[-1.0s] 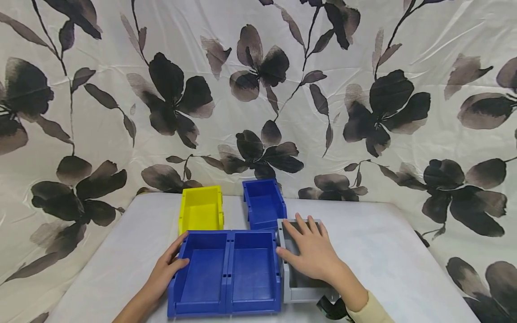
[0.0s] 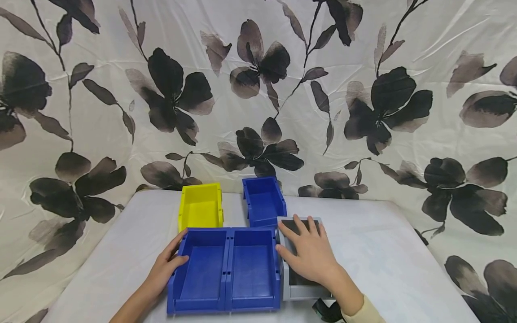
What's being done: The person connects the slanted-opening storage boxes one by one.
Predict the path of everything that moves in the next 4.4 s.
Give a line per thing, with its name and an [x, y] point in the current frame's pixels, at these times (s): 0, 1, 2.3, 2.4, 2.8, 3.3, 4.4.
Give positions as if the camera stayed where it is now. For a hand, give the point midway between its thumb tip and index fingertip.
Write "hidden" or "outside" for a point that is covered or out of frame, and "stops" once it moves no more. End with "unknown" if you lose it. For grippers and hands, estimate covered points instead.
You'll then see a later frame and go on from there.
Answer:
right hand: [270, 233] [268, 236] [268, 243] [268, 243] [267, 242] [274, 231] [276, 188]

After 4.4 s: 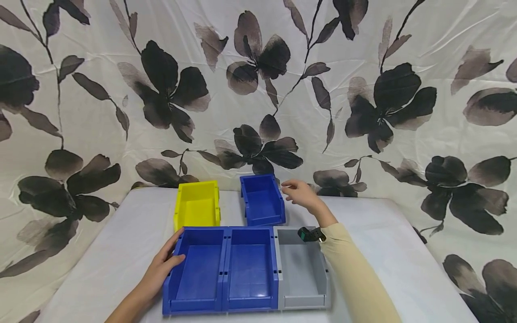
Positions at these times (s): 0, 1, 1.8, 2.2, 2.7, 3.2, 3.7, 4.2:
blue storage box: [263, 200] [263, 200] [261, 200] [264, 194] [270, 189] [279, 192] [294, 198] [313, 207]
right hand: [275, 186] [267, 182] [266, 182] [270, 176] [275, 170] [286, 171] [301, 177] [318, 184]

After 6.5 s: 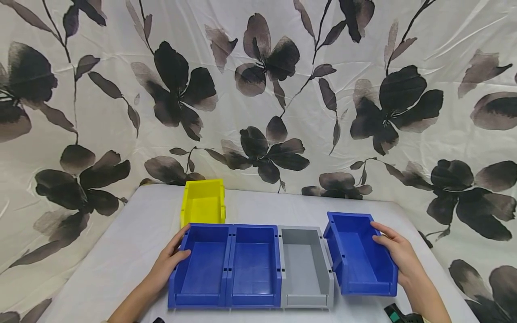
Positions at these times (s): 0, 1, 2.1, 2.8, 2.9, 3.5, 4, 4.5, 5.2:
right hand: [360, 226] [357, 227] [358, 227] [357, 229] [356, 230] [357, 228] [355, 226] [342, 226] [327, 226]

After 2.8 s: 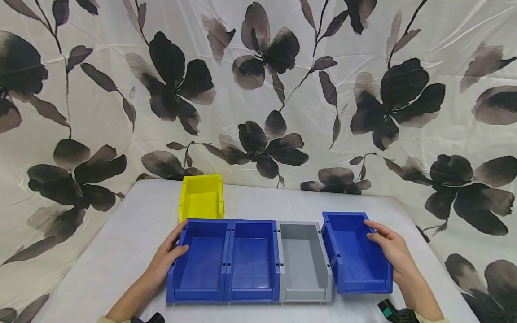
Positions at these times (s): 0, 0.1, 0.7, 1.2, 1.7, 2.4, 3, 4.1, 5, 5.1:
right hand: [356, 225] [355, 225] [356, 224] [354, 222] [341, 222] [326, 223] [323, 224] [319, 222] unknown

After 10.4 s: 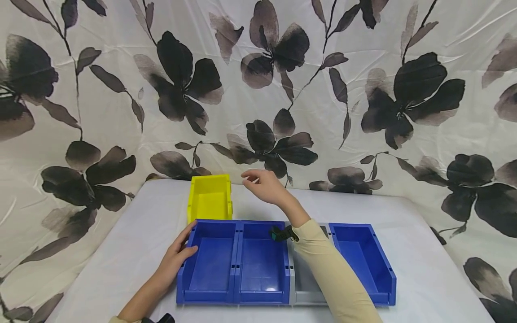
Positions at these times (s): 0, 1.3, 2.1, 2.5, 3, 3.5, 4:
yellow storage box: [210, 198] [210, 198] [226, 193] [252, 188] [287, 180] [322, 188] [364, 204]
right hand: [236, 179] [224, 184] [237, 172] [255, 165] [290, 159] [323, 164] [362, 177]

